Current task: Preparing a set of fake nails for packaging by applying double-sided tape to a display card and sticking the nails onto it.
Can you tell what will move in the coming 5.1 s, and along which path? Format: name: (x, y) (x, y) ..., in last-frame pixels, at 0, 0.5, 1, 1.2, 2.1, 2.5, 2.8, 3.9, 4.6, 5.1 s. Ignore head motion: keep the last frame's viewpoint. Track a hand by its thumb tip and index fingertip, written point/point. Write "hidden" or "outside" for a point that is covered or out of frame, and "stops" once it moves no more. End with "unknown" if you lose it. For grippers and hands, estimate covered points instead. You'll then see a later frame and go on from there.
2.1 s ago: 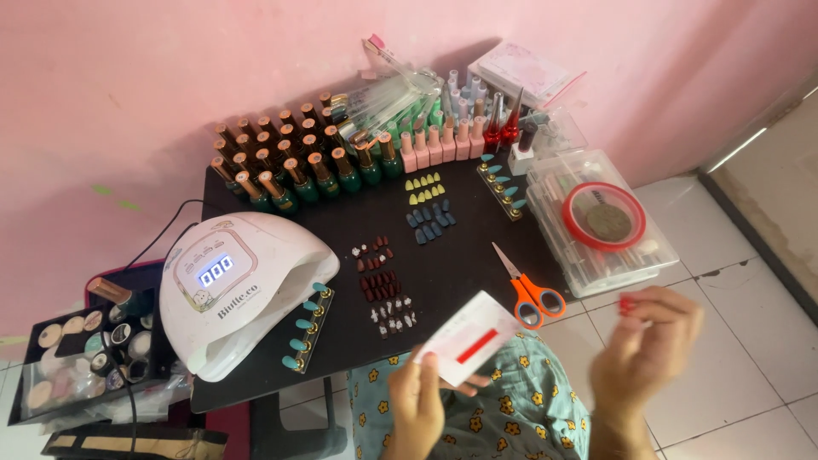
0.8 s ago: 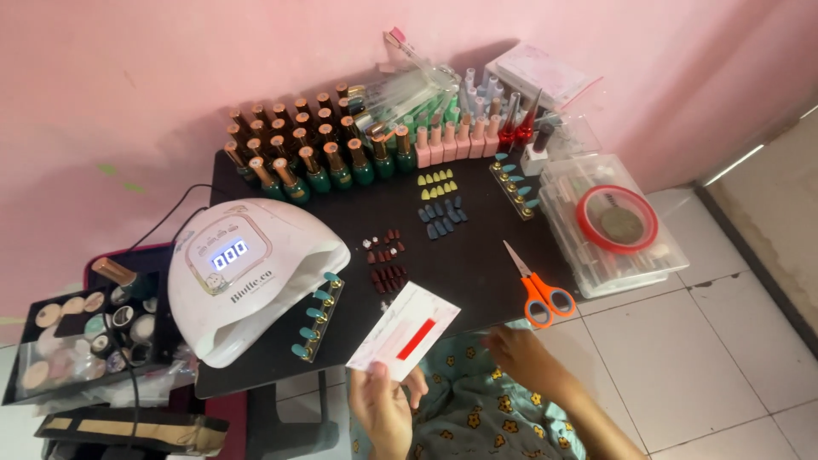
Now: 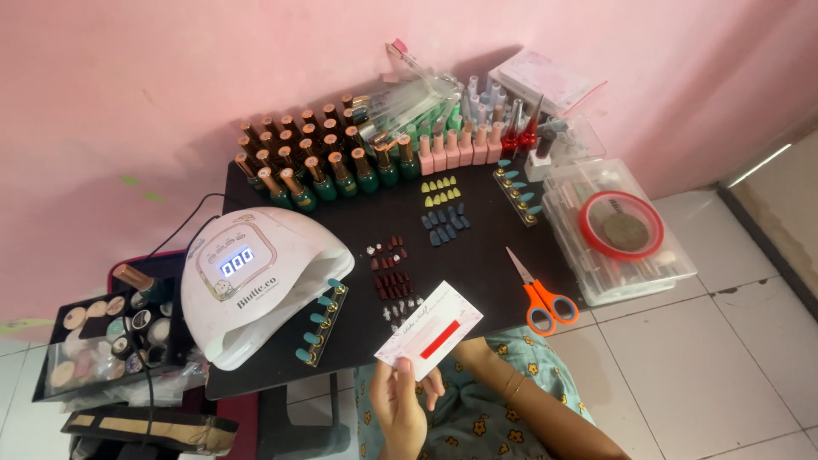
white and pink display card: (429, 332) (436, 329) (449, 326) (452, 325) (459, 339) stops
orange-handled scissors: (539, 295) (539, 295) (543, 298) (539, 307) (502, 377) (502, 377) (503, 378) (502, 383) stops
red tape backing strip: (440, 340) (445, 338) (460, 336) (462, 336) (471, 350) stops
left hand: (407, 360)/(418, 331) (416, 359)/(426, 331) (445, 361)/(433, 325) (447, 358)/(428, 328) (454, 376)/(449, 363) (456, 376)/(450, 366) (457, 379)/(454, 366) stops
right hand: (450, 331)/(456, 338) (445, 355)/(448, 357) (546, 319)/(559, 300) (548, 329)/(549, 291) (510, 386)/(502, 375) (507, 385)/(502, 375) (508, 388)/(503, 377) stops

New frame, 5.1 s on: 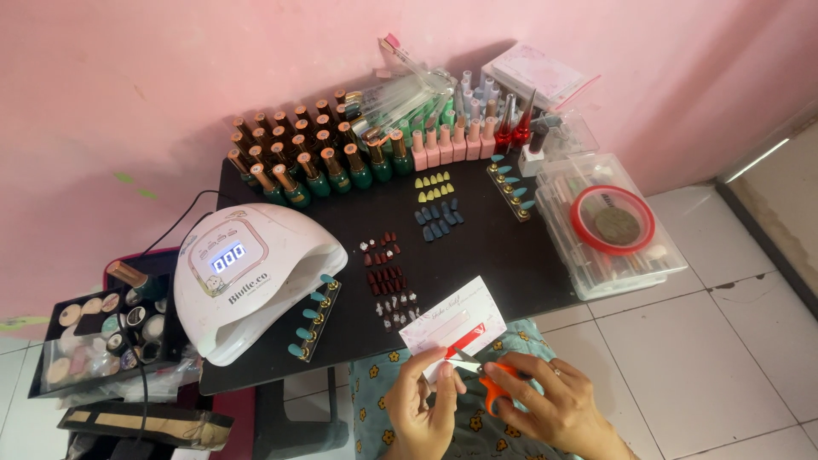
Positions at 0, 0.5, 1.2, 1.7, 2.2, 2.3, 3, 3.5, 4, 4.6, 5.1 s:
white and pink display card: (452, 327) (451, 333) (454, 334) (457, 337) (449, 320) (450, 317) (457, 314) (447, 298) (447, 300) (446, 311) (453, 307)
orange-handled scissors: (489, 374) (490, 379) (491, 377) (488, 377) (536, 297) (533, 295) (526, 284) stops
red tape backing strip: (465, 340) (462, 347) (465, 346) (471, 347) (458, 331) (457, 328) (461, 325) (453, 311) (454, 312) (459, 325) (458, 319)
left hand: (447, 369)/(448, 354) (439, 370)/(443, 359) (443, 371)/(447, 361) (446, 369)/(447, 361) (442, 360)/(427, 351) (444, 357)/(417, 340) (438, 352)/(440, 347) (440, 344)/(443, 340) (443, 349)/(443, 347) (437, 359)/(442, 354) (442, 359)/(443, 348)
right hand: (499, 383)/(491, 365) (503, 392)/(491, 374) (499, 388)/(491, 371) (496, 384)/(489, 366) (544, 320)/(542, 301) (543, 316)/(540, 297) (451, 343)/(459, 344) (454, 322)/(456, 331) (452, 328)/(456, 328) (462, 331)/(471, 336) (457, 341)/(460, 337)

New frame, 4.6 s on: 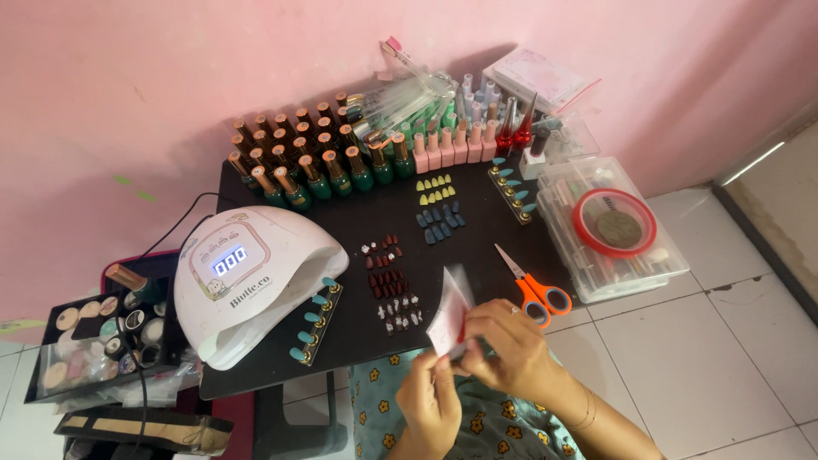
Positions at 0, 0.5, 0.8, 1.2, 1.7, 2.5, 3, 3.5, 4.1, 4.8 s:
white and pink display card: (449, 314) (456, 311) (454, 312) (450, 314) (449, 317) (460, 318) (473, 317) (381, 341) (319, 374) (469, 292)
red tape backing strip: (463, 330) (462, 324) (461, 320) (461, 324) (460, 330) hidden hidden (503, 306) hidden hidden
left hand: (440, 363)/(445, 358) (445, 364)/(446, 352) (447, 364)/(449, 351) (449, 366)/(449, 356) (443, 367)/(444, 357) (458, 368)/(464, 354) (452, 370)/(459, 353) (356, 386)/(363, 376) (299, 409)/(298, 392) (454, 324)/(441, 305)
right hand: (466, 335)/(474, 340) (461, 346)/(464, 341) (458, 344)/(463, 341) (466, 338)/(468, 339) (469, 346)/(466, 339) (481, 336)/(480, 344) (478, 346)/(477, 342) (509, 317)/(511, 323) (380, 407)/(382, 399) (485, 281)/(488, 279)

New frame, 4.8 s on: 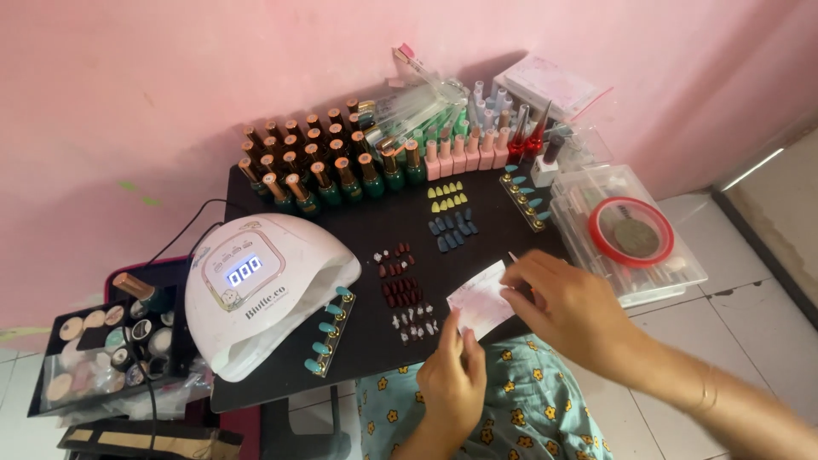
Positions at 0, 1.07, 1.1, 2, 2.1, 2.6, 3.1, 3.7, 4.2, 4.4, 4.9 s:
dark red fake nail: (386, 289) hidden hidden (466, 297) stops
dark red fake nail: (394, 286) (394, 286) (394, 286) (394, 286) (394, 286) (394, 286) (394, 286) (394, 286) (421, 285) (432, 285) (461, 284)
left hand: (470, 335)/(458, 315) (502, 361)/(484, 328) stops
right hand: (504, 292)/(507, 290) (385, 290)/(396, 284) (384, 291)/(394, 284) (466, 292)/(472, 295) (466, 295)/(472, 296) (467, 292)/(471, 296) (465, 297)/(471, 298) (443, 264)/(445, 269) (391, 287)/(396, 284) (390, 287)/(402, 288) (457, 285)/(465, 288)

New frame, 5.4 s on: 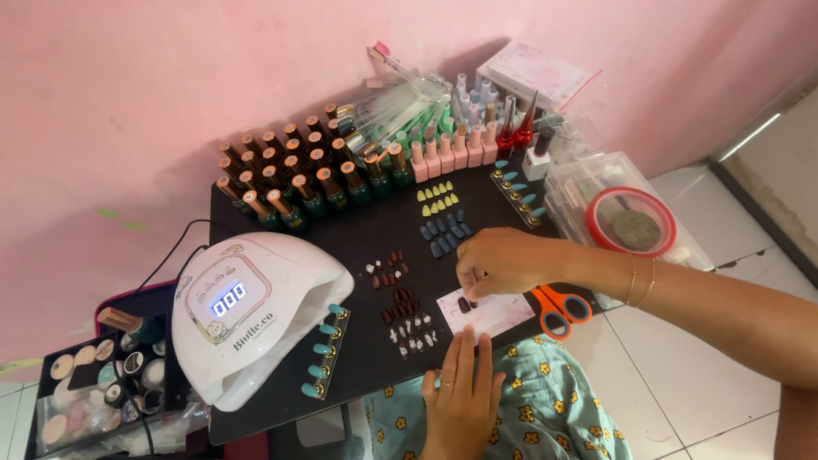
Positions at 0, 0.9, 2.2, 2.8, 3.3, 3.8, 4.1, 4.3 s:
dark red fake nail: (473, 302) (464, 363) (472, 302) stops
left hand: (502, 371)/(486, 336) (494, 372)/(486, 337) (502, 370)/(485, 335) (502, 370)/(485, 335) (503, 370)/(485, 335) (503, 371)/(485, 334) (500, 371)/(488, 362) (498, 371)/(486, 358)
right hand: (471, 297)/(479, 300) (478, 362)/(477, 360) (471, 294)/(476, 298) (473, 303)/(476, 298) (412, 285)/(417, 284) (393, 297)/(396, 294) (414, 330)/(418, 340) (454, 338)/(445, 337)

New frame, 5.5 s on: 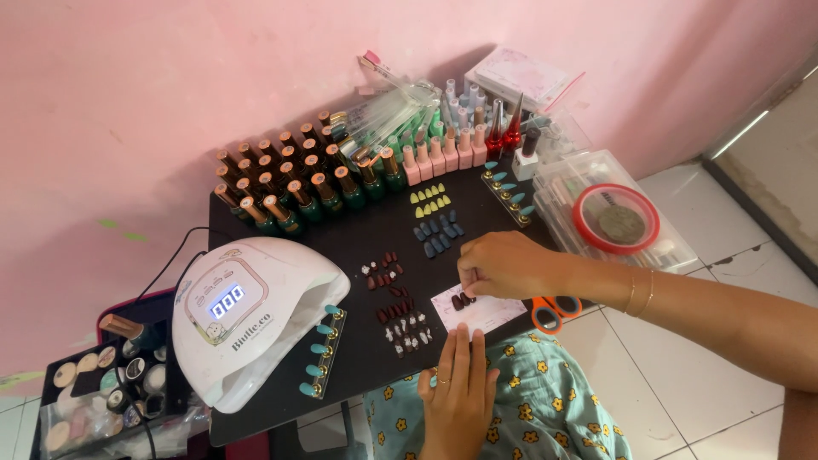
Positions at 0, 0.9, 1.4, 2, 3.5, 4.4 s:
dark red fake nail: (394, 293) (394, 293) hidden hidden (478, 294) hidden
right hand: (471, 290)/(475, 295) (410, 282)/(412, 283) (392, 286)/(395, 285) (433, 317)/(429, 323) (480, 287)/(482, 291) (404, 288)/(406, 285)

